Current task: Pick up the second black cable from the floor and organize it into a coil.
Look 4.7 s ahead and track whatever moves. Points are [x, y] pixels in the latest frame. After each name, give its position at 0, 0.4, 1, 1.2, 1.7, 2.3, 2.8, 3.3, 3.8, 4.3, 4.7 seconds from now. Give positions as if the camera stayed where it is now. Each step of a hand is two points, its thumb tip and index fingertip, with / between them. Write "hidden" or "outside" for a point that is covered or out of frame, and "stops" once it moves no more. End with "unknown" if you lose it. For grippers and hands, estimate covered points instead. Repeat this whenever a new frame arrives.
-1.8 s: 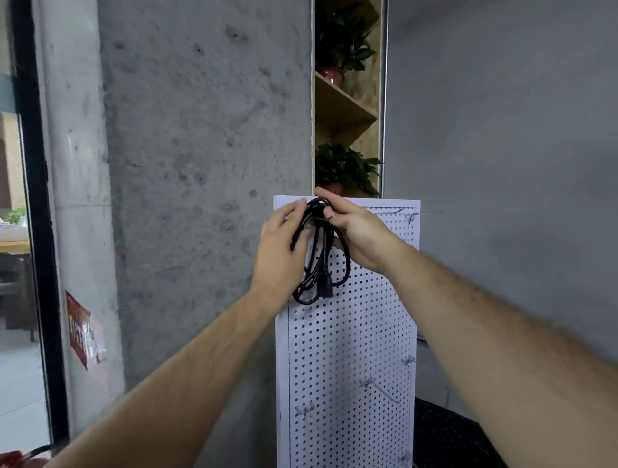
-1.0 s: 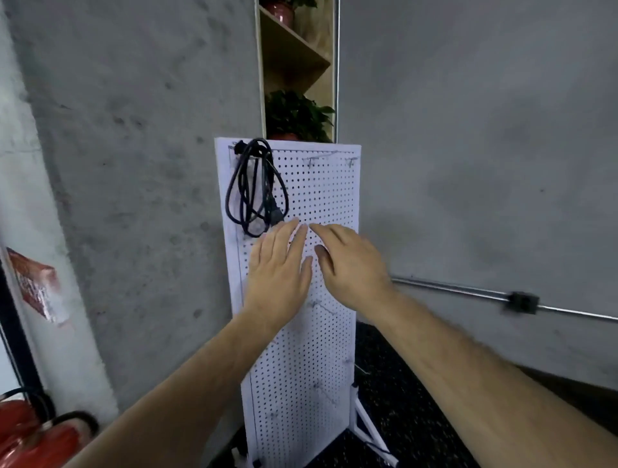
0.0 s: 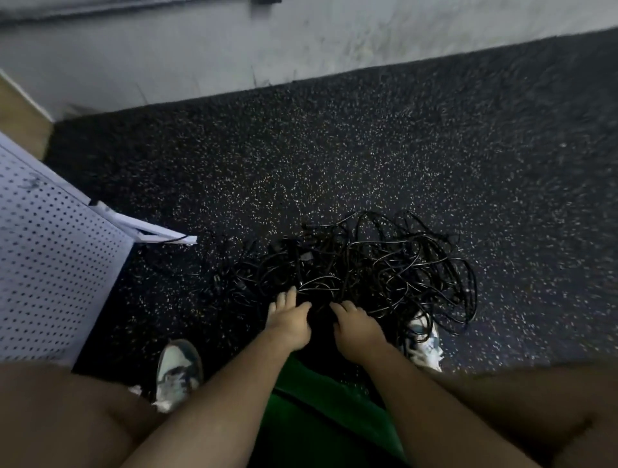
black power cable with two-prong plug: hidden hidden hidden hidden hidden hidden hidden hidden [244, 228] [168, 12] [243, 45]
left hand: [307, 323]/[309, 299] [281, 323]/[277, 311] [272, 297]/[268, 290] [254, 293]/[248, 288] [255, 299]/[249, 298] [246, 306]/[245, 299] [253, 294]/[254, 299] [255, 293]/[255, 298] [211, 189]/[220, 189] [263, 106]/[203, 21] [240, 82]/[257, 81]
right hand: [336, 322]/[333, 299] [316, 319]/[309, 298] [292, 315]/[291, 300] [292, 314]/[289, 300] [279, 306]/[277, 294] [268, 328]/[262, 306] [275, 323]/[269, 319] [283, 311]/[279, 296] [243, 244]/[245, 264] outside outside

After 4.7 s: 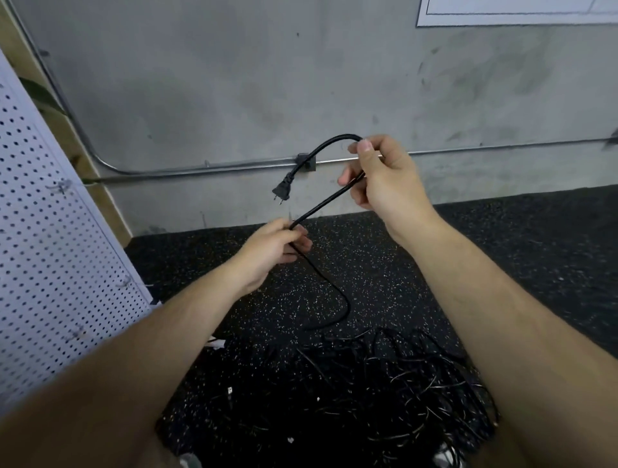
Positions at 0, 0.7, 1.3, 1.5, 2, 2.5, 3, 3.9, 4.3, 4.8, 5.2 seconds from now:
black power cable with two-prong plug: [304, 220] [319, 252] [260, 228] [259, 233] [301, 231] [303, 217] [313, 223] [306, 229] [262, 212] [251, 210] [252, 212]
left hand: [297, 234]/[307, 234] [304, 222]/[321, 227] [242, 195]/[257, 200] [244, 199]/[254, 200] [287, 224]/[295, 238] [265, 207]/[276, 220] [281, 219]/[292, 227] [307, 232]/[305, 233] [264, 204]/[264, 200] [253, 200]/[253, 195] [252, 205]/[255, 205]
right hand: [365, 146]/[352, 155] [312, 188]/[306, 203] [291, 281]/[294, 287] [299, 271]/[304, 273] [291, 233]/[313, 232] [336, 188]/[339, 197] [344, 186]/[330, 177] [324, 186]/[316, 195] [284, 263]/[294, 245] [253, 301]/[267, 285] [290, 270]/[294, 274]

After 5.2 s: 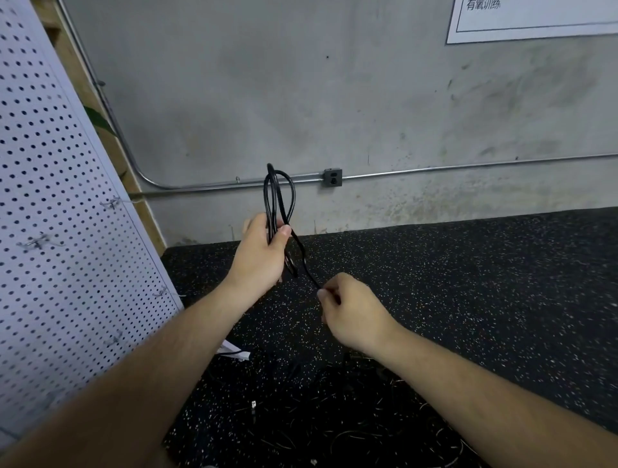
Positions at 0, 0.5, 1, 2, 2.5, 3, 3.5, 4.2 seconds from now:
black power cable with two-prong plug: [284, 230] [304, 239] [330, 248] [337, 268] [346, 279] [342, 251] [332, 280] [304, 252]
left hand: [285, 223]/[287, 223] [291, 224]/[297, 234] [318, 242]/[322, 247] [325, 258]/[337, 259] [335, 266]/[331, 279] [306, 248]/[318, 266] [332, 239]/[347, 257] [281, 205]/[286, 218]
right hand: [320, 288]/[323, 292] [332, 272]/[339, 283] [333, 260]/[341, 266] [350, 256]/[351, 231] [365, 255]/[369, 256] [378, 211]/[373, 223] [341, 228]/[332, 238] [346, 276]/[343, 276]

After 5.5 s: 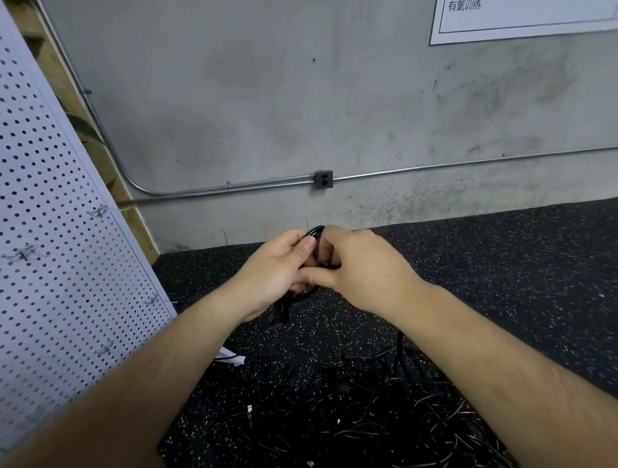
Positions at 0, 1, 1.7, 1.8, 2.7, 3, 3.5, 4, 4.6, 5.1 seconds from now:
black power cable with two-prong plug: [304, 275] [304, 281] [297, 277] [298, 274] [262, 234] [265, 243] [304, 270] [285, 258] [301, 274] [288, 257]
left hand: [311, 240]/[318, 256] [297, 233]/[316, 248] [284, 216]/[296, 244] [282, 213]/[294, 243] [220, 191]/[239, 205] [237, 198]/[254, 214] [316, 240]/[325, 248] [267, 212]/[272, 229] [289, 221]/[300, 238] [254, 205]/[267, 218]
right hand: [292, 276]/[327, 265] [327, 233]/[329, 238] [312, 240]/[306, 226] [311, 236]/[306, 223] [334, 271]/[339, 275] [331, 297]/[312, 296] [295, 277]/[323, 246] [354, 223]/[345, 231] [320, 248]/[327, 264] [335, 266]/[328, 271]

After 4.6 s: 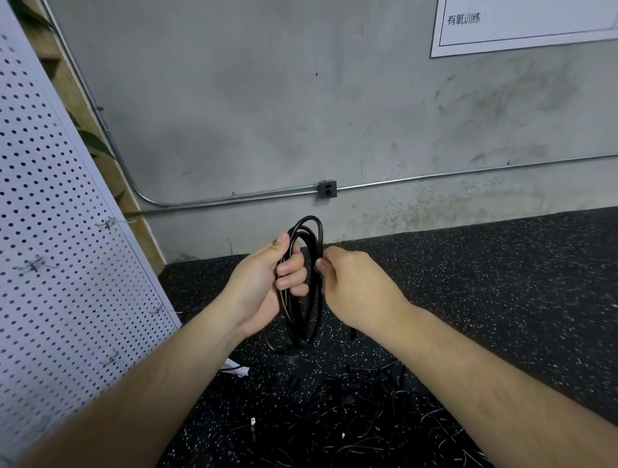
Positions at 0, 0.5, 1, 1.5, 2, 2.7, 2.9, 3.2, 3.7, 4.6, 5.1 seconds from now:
black power cable with two-prong plug: [301, 285] [288, 268] [293, 262] [291, 261] [298, 320] [304, 330] [305, 329] [314, 303] [323, 322] [310, 284] [309, 283]
left hand: [289, 233]/[300, 249] [255, 217]/[267, 230] [270, 222]/[279, 229] [291, 223]/[283, 232] [325, 322]/[318, 319] [327, 258]/[322, 265] [323, 257]/[328, 265] [314, 319]/[314, 292] [314, 304]/[317, 295] [295, 267]/[282, 228] [313, 277]/[295, 245]
right hand: [320, 259]/[327, 275] [336, 277]/[329, 282] [337, 276]/[327, 263] [324, 288]/[316, 283] [321, 324]/[285, 258] [299, 327]/[291, 240] [298, 305]/[296, 268] [314, 276]/[320, 253] [316, 312]/[323, 287] [308, 271]/[309, 278] [311, 260]/[308, 265]

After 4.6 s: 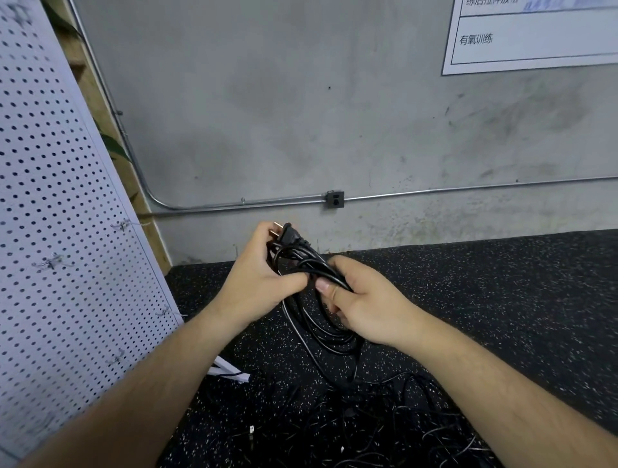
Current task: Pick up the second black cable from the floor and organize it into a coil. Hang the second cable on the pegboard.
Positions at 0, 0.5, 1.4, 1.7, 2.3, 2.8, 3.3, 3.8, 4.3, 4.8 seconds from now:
black power cable with two-prong plug: [319, 294] [317, 293] [321, 291] [313, 298] [311, 305] [297, 312] [308, 303] [320, 313] [200, 256] outside
left hand: [304, 277]/[294, 239] [323, 288]/[305, 255] [318, 265]/[312, 255] [314, 278]/[315, 224] [297, 270]/[300, 267] [293, 276]/[290, 270] [302, 269]/[303, 270] [316, 272]/[329, 252] [181, 213]/[175, 198] outside
right hand: [318, 282]/[318, 289] [320, 271]/[318, 276] [326, 258]/[322, 262] [317, 274]/[313, 275] [328, 264]/[318, 276] [305, 290]/[286, 281] [315, 285]/[314, 291] [319, 278]/[329, 246] [218, 229]/[201, 190] outside

